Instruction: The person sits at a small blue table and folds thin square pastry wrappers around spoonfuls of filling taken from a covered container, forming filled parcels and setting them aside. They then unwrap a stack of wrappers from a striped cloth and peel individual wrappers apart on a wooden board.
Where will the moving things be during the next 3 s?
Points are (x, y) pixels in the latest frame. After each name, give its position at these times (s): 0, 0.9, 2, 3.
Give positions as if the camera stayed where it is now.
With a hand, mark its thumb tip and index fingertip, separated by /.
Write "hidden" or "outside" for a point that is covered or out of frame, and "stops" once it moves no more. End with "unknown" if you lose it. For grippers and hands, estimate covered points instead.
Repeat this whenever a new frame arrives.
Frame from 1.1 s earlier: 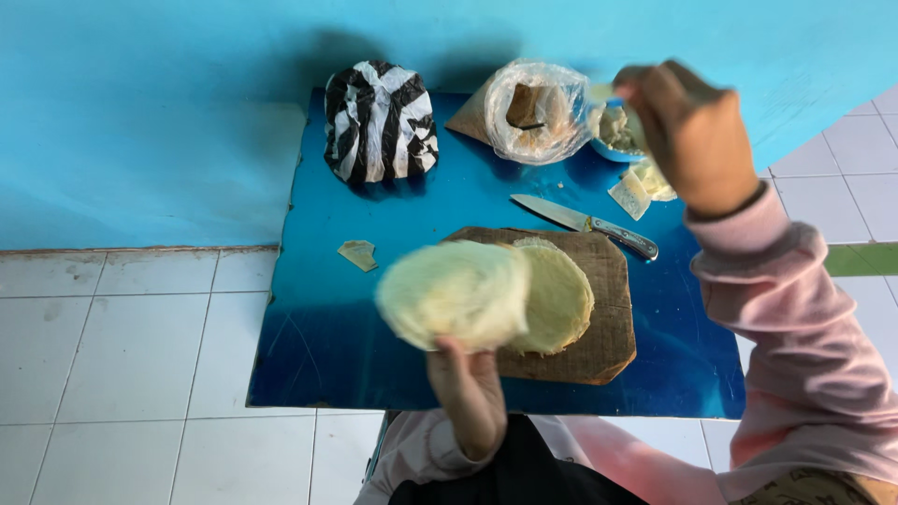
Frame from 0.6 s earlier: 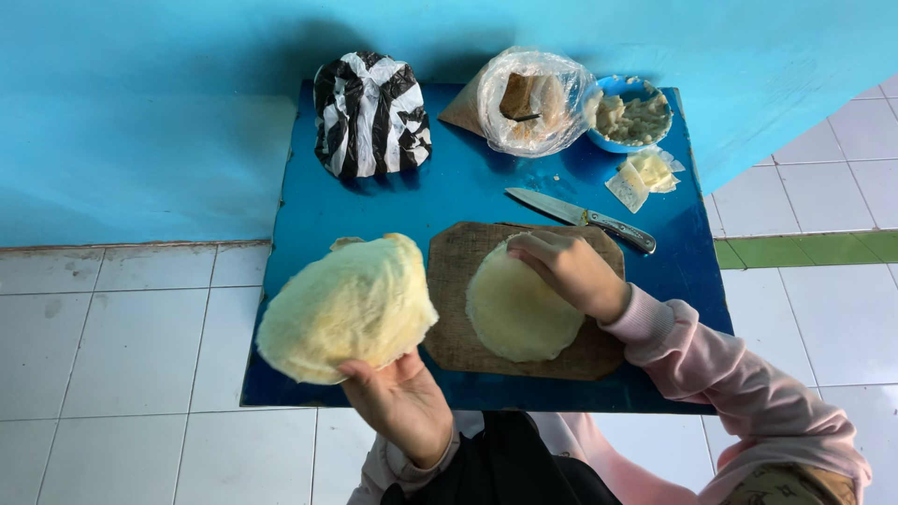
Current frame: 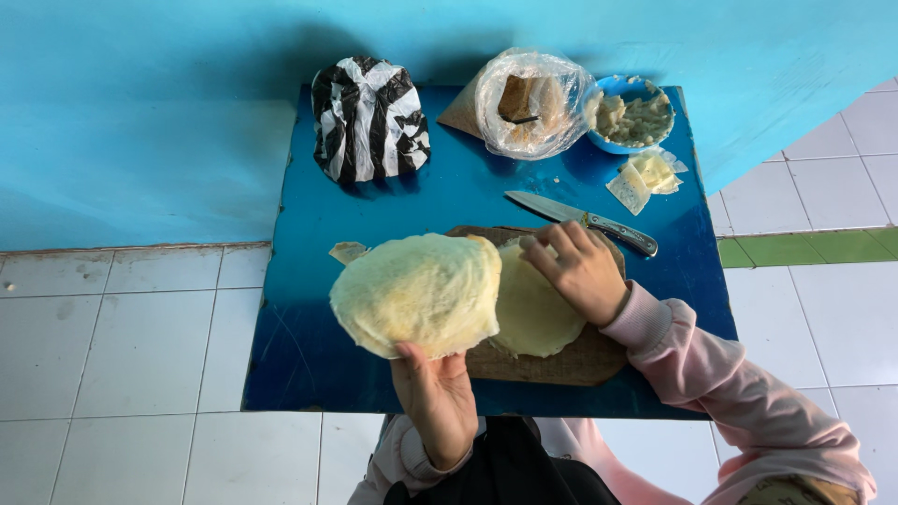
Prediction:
stack of pale round pastry wrappers: (417, 295) (509, 302) (514, 298) (520, 296)
left hand: (400, 351)/(395, 306) (516, 351)/(523, 331) (525, 345)/(516, 307) (511, 332)/(514, 302)
right hand: (531, 259)/(524, 241) (549, 366)/(542, 330) (549, 324)/(546, 306) (541, 303)/(547, 283)

